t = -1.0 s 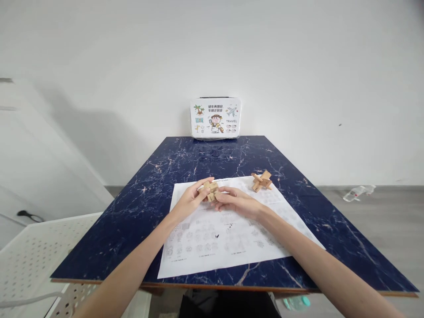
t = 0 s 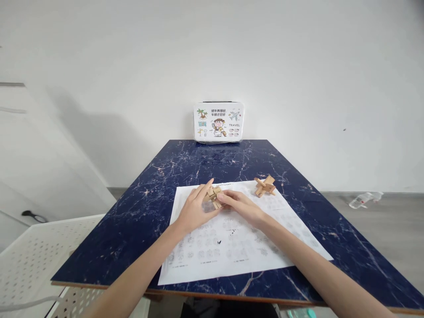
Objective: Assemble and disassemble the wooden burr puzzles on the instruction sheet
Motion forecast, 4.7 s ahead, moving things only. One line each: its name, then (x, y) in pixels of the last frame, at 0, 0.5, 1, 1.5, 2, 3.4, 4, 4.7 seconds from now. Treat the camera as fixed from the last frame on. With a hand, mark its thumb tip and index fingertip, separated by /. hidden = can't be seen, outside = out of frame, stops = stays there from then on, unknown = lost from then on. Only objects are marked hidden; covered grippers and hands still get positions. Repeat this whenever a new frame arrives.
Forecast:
small light wooden burr puzzle: (215, 197) (212, 197) (211, 195) (209, 190) (213, 196) (214, 206) (215, 199) (225, 185)
left hand: (220, 208)/(215, 180) (220, 205)/(217, 189) (221, 206)/(210, 179) (219, 201)/(207, 177) (221, 206)/(215, 184) (223, 209)/(224, 195) (224, 213)/(215, 180) (217, 198)/(206, 173)
right hand: (218, 196)/(215, 201) (220, 195)/(214, 201) (235, 180)/(223, 182) (232, 181)/(222, 188) (221, 193)/(212, 199) (216, 199)/(210, 211) (220, 196)/(219, 198) (228, 183)/(233, 194)

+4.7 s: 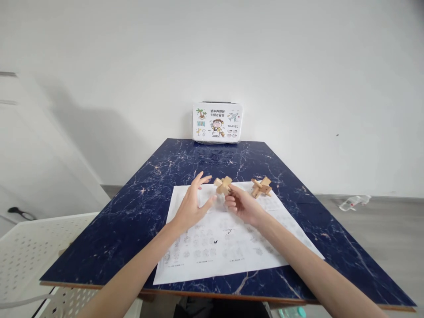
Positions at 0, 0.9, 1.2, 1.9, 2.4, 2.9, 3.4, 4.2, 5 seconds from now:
small light wooden burr puzzle: (223, 185) (247, 182) stops
left hand: (215, 198)/(205, 173) (213, 204)/(219, 204) (213, 207)/(215, 210) (214, 210)/(211, 213) (215, 209)/(212, 213) (214, 208)/(212, 214) (214, 209)/(212, 214) (214, 209)/(215, 213) (214, 208)/(216, 213)
right hand: (226, 184)/(231, 194) (224, 189)/(227, 193) (218, 193)/(224, 201) (217, 194)/(223, 204) (216, 194)/(222, 204) (217, 195)/(222, 204) (220, 190)/(222, 202) (254, 171)/(247, 185) (259, 173)/(257, 185)

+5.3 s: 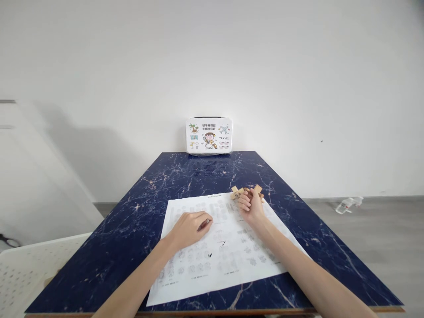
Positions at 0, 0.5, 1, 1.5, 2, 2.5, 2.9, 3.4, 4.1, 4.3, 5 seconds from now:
brown wooden cross puzzle: (256, 193) (257, 186) (215, 209) (208, 212) (204, 205) (201, 203) (204, 208) stops
left hand: (209, 221)/(211, 226) (210, 221)/(211, 226) (202, 201)/(207, 206) (205, 213)/(215, 205) (204, 207)/(207, 196) (204, 207)/(204, 194) (213, 221)/(206, 194) stops
right hand: (248, 184)/(249, 195) (245, 182)/(249, 194) (216, 222)/(231, 239) (213, 228)/(223, 243) (207, 219)/(216, 228) (209, 213)/(214, 222) (219, 203)/(217, 205) (215, 202)/(218, 207) stops

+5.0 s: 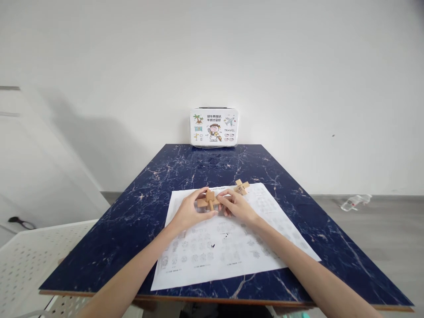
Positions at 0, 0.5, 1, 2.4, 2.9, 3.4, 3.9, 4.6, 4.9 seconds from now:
left hand: (215, 212)/(210, 189) (215, 213)/(210, 189) (216, 213)/(210, 188) (216, 215)/(210, 188) (217, 215)/(210, 188) (217, 219)/(213, 200) (219, 215)/(215, 196) (215, 212)/(212, 189) (216, 211)/(215, 197)

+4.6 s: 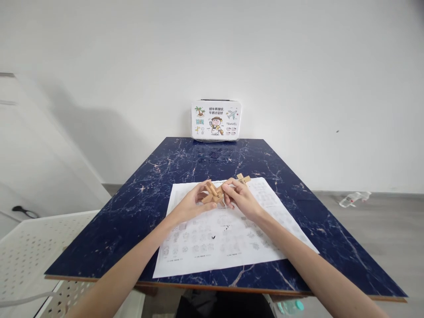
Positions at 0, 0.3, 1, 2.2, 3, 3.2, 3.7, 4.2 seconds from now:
brown wooden cross puzzle: (214, 193) (215, 195) (209, 200) stops
left hand: (215, 205)/(213, 182) (216, 204)/(215, 190) (218, 216)/(215, 192) (218, 216)/(212, 191) (218, 219)/(211, 188) (218, 220)/(213, 191) (220, 218)/(216, 196) (221, 220)/(214, 192)
right hand: (223, 185)/(225, 192) (222, 188)/(223, 192) (217, 196)/(222, 200) (218, 200)/(217, 202) (218, 203)/(216, 204) (217, 205)/(219, 208) (218, 204)/(222, 209) (219, 197)/(220, 197)

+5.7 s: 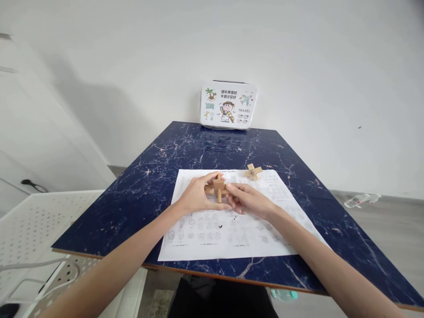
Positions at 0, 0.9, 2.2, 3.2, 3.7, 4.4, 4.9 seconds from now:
brown wooden cross puzzle: (218, 187) (215, 185) (214, 167) (223, 179) (223, 177) stops
flat slotted wooden piece: hidden (222, 188) (216, 199) (222, 199) stops
left hand: (230, 210)/(227, 178) (223, 200)/(221, 174) (209, 168)/(209, 169) (215, 177)/(221, 182) (216, 176)/(220, 180) (217, 176)/(221, 178) (213, 174)/(217, 176)
right hand: (225, 185)/(229, 198) (220, 195)/(208, 196) (216, 198)/(224, 205) (226, 185)/(225, 190) (227, 183)/(227, 189) (229, 181)/(229, 189) (229, 181)/(229, 185)

